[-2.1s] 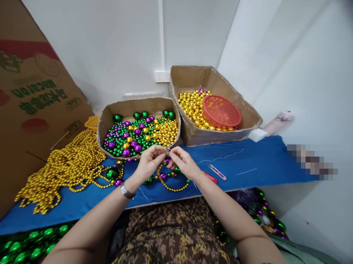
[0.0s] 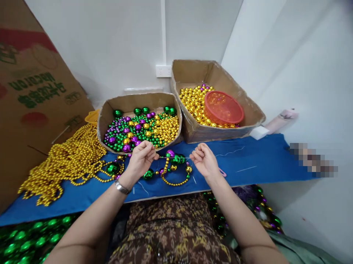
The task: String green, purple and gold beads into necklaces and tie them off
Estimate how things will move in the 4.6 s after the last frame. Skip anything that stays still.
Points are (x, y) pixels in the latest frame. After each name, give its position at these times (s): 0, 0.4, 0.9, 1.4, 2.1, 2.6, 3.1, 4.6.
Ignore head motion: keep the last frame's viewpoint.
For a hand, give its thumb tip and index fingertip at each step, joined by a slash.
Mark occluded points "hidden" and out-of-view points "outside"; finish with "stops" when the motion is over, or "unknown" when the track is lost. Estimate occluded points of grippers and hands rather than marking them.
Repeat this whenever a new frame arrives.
left hand: (154, 145)/(151, 150) (160, 142)/(167, 146) (171, 147)/(170, 152) (166, 146)/(166, 150) (164, 150)/(165, 153) (163, 147)/(164, 150) (163, 147)/(163, 149) (160, 137)/(159, 147)
right hand: (198, 143)/(201, 150) (193, 145)/(191, 149) (172, 133)/(169, 134) (167, 152)/(165, 152) (158, 154)/(157, 154) (164, 154)/(168, 154) (171, 151)/(171, 155) (183, 153)/(182, 159)

